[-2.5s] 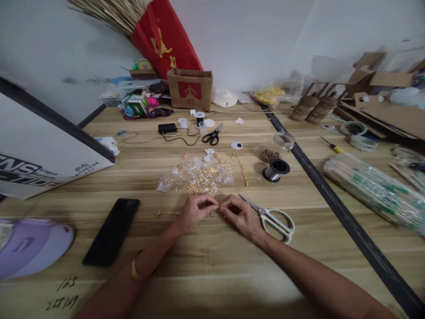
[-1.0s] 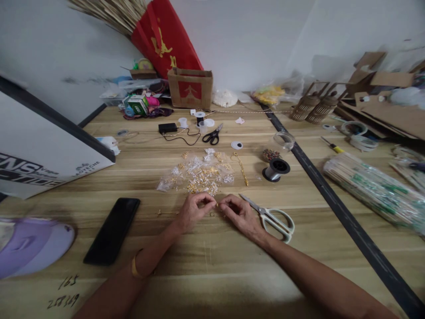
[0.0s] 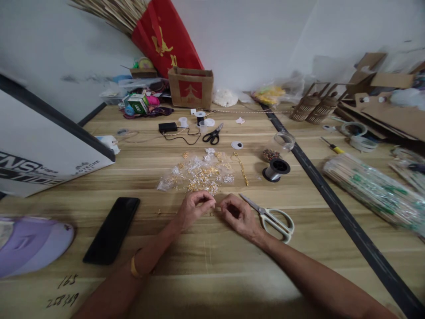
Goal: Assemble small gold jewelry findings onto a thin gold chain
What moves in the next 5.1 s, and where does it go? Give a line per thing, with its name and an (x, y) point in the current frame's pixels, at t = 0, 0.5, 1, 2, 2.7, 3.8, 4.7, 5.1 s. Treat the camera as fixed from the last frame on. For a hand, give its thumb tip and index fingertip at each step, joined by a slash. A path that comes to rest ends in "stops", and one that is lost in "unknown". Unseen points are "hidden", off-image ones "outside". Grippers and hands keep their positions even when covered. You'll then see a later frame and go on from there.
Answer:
left hand: (215, 202)/(214, 206) (214, 204)/(213, 208) (210, 201)/(209, 206) (207, 201)/(207, 205) (207, 200)/(207, 204) (202, 195)/(202, 199) (200, 193)/(200, 197) (203, 192)/(203, 196)
right hand: (222, 210)/(221, 212) (232, 196)/(229, 198) (236, 206)/(228, 201) (237, 210)/(237, 212) (236, 212)/(235, 213) (240, 210)/(240, 213) (245, 205)/(246, 216) (257, 191)/(256, 202)

